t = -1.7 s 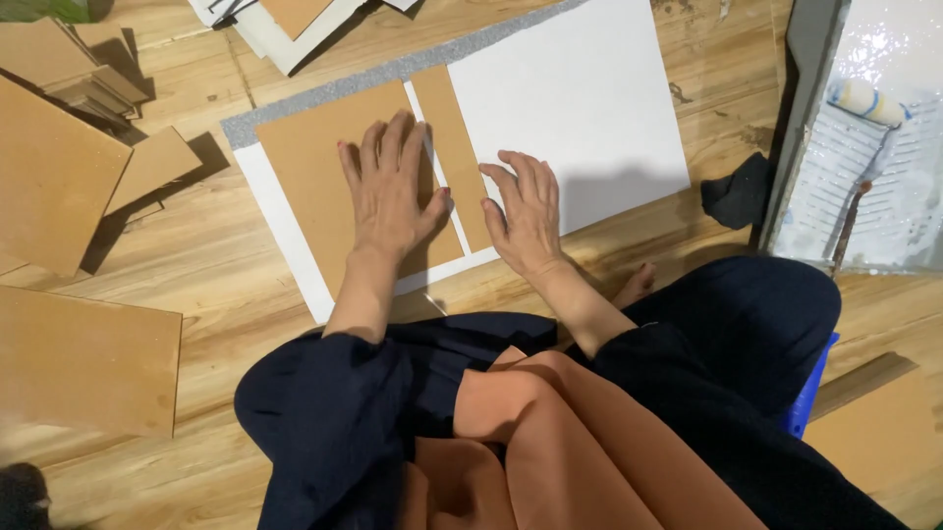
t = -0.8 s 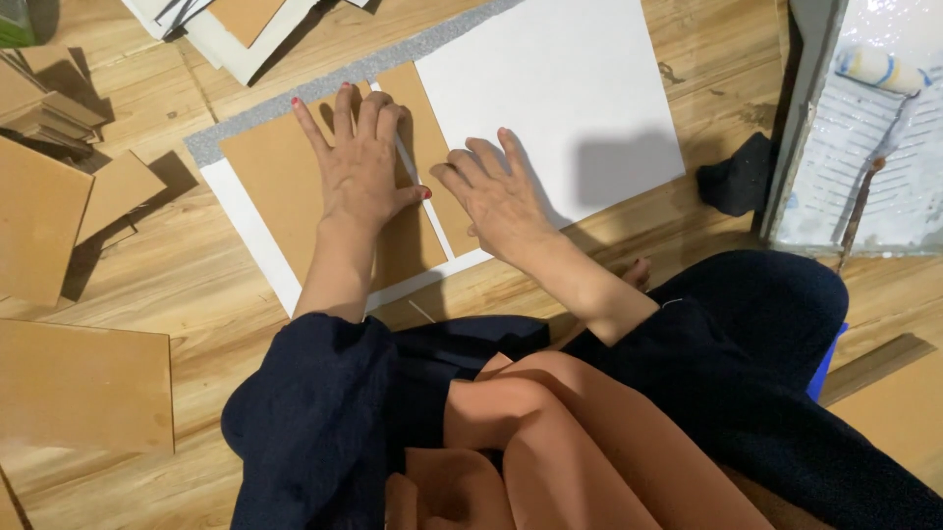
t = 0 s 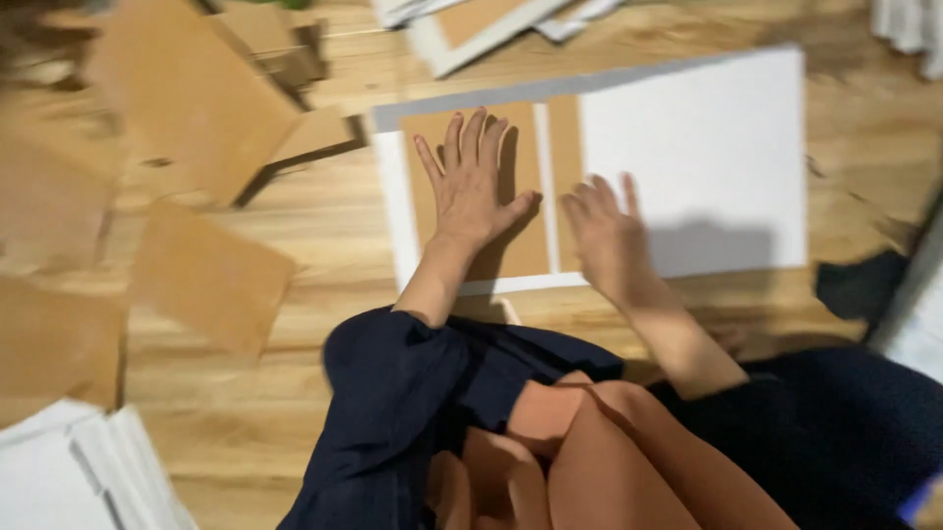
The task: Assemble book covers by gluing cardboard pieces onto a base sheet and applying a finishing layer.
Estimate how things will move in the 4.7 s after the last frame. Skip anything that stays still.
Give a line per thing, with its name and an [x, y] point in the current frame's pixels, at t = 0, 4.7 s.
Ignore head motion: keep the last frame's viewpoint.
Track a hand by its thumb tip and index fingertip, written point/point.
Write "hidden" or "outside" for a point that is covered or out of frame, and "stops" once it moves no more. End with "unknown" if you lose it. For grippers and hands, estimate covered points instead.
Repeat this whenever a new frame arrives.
left hand: [527, 196]/[502, 125] [369, 171]/[328, 91]
right hand: [588, 258]/[569, 206] [666, 255]/[672, 231]

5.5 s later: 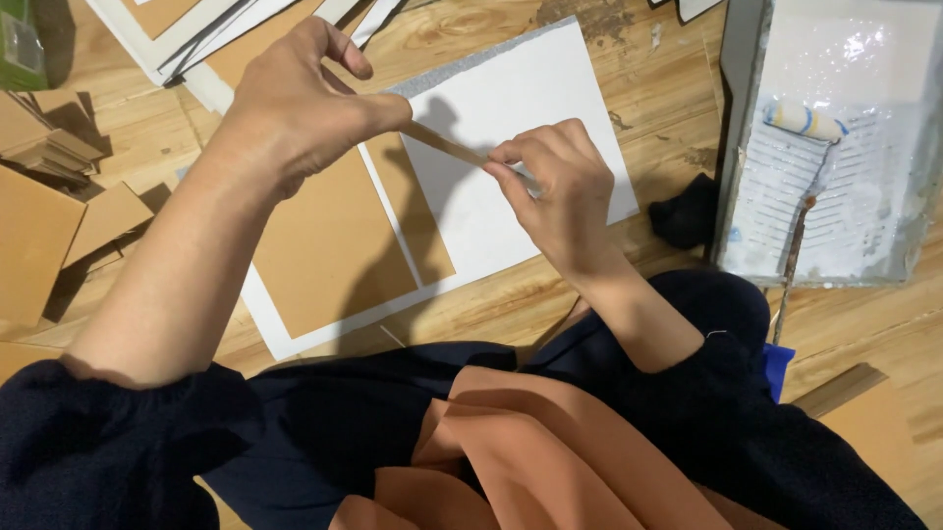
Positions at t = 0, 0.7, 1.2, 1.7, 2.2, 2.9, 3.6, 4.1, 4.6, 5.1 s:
narrow brown cardboard strip: [449, 147] [438, 171] stops
left hand: [399, 114]/[359, 80] [430, 221]/[405, 157] [444, 220]/[412, 153] [443, 222]/[414, 152] [443, 218]/[413, 148] [439, 219]/[414, 148] stops
right hand: [486, 158]/[495, 160] [456, 167]/[455, 166] [456, 164]/[457, 165] stops

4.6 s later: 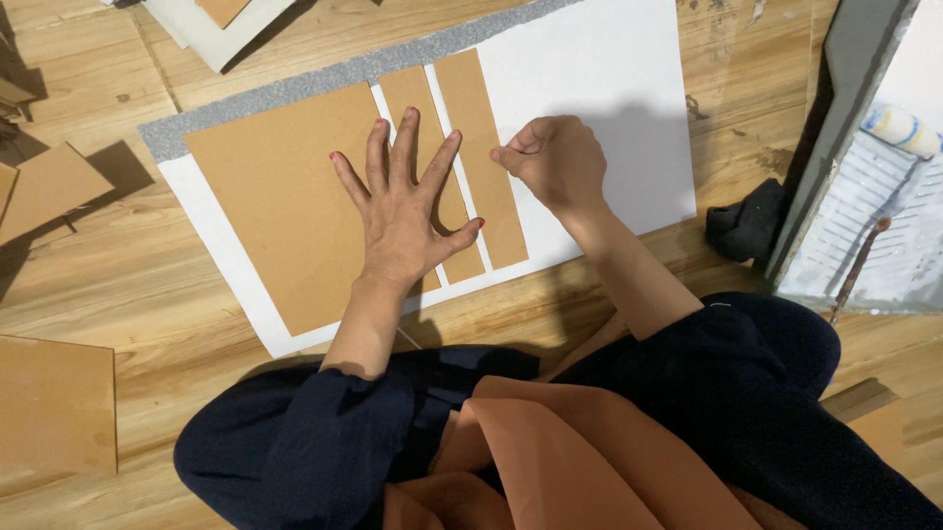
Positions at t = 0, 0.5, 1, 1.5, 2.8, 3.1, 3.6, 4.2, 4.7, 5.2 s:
narrow brown cardboard strip: [482, 159] [480, 160] [481, 159] [466, 173] [448, 162] stops
large brown cardboard panel: [6, 185] [6, 185] [6, 185] [6, 185] [6, 185] [6, 185] [10, 140] [610, 204] [547, 111] [553, 125]
left hand: [479, 224]/[460, 135] [477, 225]/[459, 138] [479, 225]/[460, 137] [474, 232]/[444, 149] [65, 273]/[58, 264] outside [68, 406]/[71, 407] [513, 377]/[530, 375] [435, 290]/[431, 263] [519, 224]/[489, 159]
right hand: [502, 146]/[515, 159] [503, 148]/[515, 160] [503, 149]/[513, 162] [478, 164]/[496, 180] [525, 283]/[532, 262] [520, 271]/[518, 257] [290, 314]/[264, 262] [568, 253]/[563, 244] [680, 157]/[685, 136] [653, 149]/[657, 137]

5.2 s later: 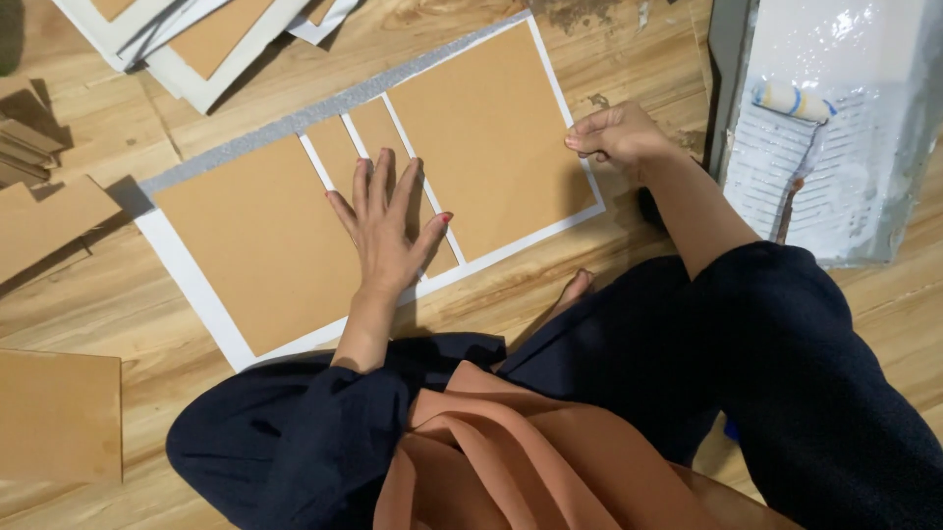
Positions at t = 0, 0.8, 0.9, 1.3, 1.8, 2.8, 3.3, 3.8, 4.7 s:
left hand: [448, 213]/[417, 161] [457, 216]/[425, 162] [456, 215]/[424, 161] [458, 216]/[426, 163] [457, 216]/[425, 162] [455, 217]/[424, 162] [456, 219]/[424, 162] [310, 216]/[293, 174] [372, 286]/[340, 221]
right hand: [566, 145]/[570, 135] [558, 144]/[574, 144] [557, 145]/[574, 143] [555, 150]/[579, 143] [554, 154]/[574, 150] [553, 153]/[573, 145] [554, 154]/[573, 140] [565, 152]/[570, 133] [467, 241]/[450, 202]

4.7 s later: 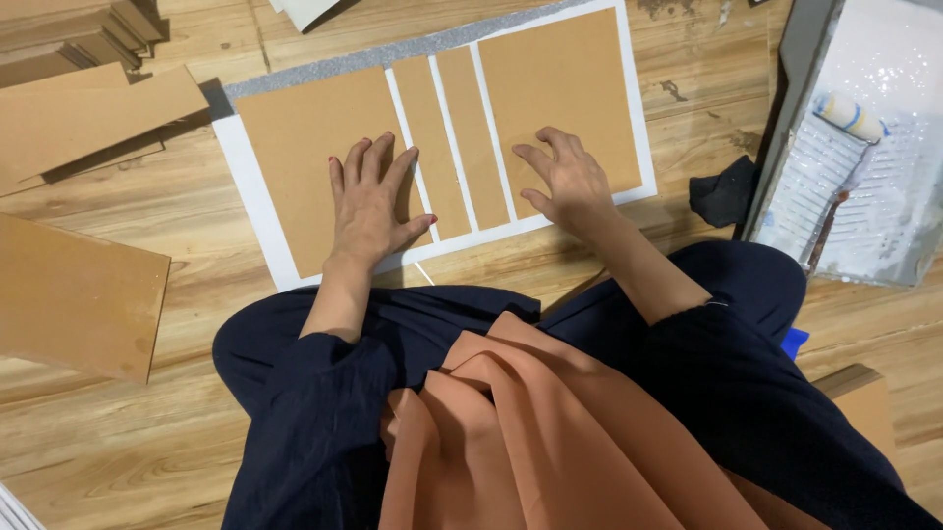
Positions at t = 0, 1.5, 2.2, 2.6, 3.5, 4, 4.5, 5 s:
left hand: [433, 222]/[415, 153] [517, 170]/[502, 82] [516, 171]/[502, 82] [515, 171]/[500, 81] [220, 205]/[261, 223] [346, 185]/[339, 203] [470, 227]/[444, 155] [475, 227]/[449, 154]
right hand: [527, 196]/[520, 155] [580, 157]/[589, 88] [578, 160]/[591, 86] [577, 162]/[592, 88] [624, 121]/[617, 118] [584, 141]/[596, 135] [502, 213]/[489, 148] [497, 220]/[487, 146]

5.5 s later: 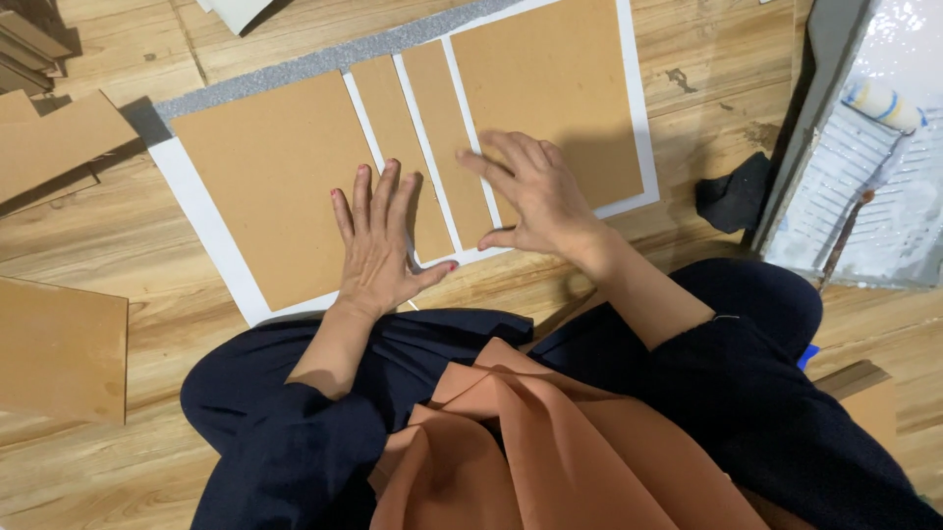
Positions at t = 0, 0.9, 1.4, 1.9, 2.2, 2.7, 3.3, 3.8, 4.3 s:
left hand: [458, 265]/[415, 174] [502, 166]/[476, 99] [498, 167]/[476, 99] [499, 166]/[474, 100] [499, 166]/[476, 100] [481, 184]/[467, 118] [457, 227]/[445, 134] [465, 230]/[427, 145] [410, 206]/[383, 99]
right hand: [481, 248]/[458, 154] [613, 150]/[637, 112] [611, 153]/[633, 112] [613, 153]/[635, 114] [615, 157]/[635, 112] [570, 168]/[611, 87] [526, 205]/[490, 113] [530, 194]/[477, 104] [527, 196]/[478, 101]

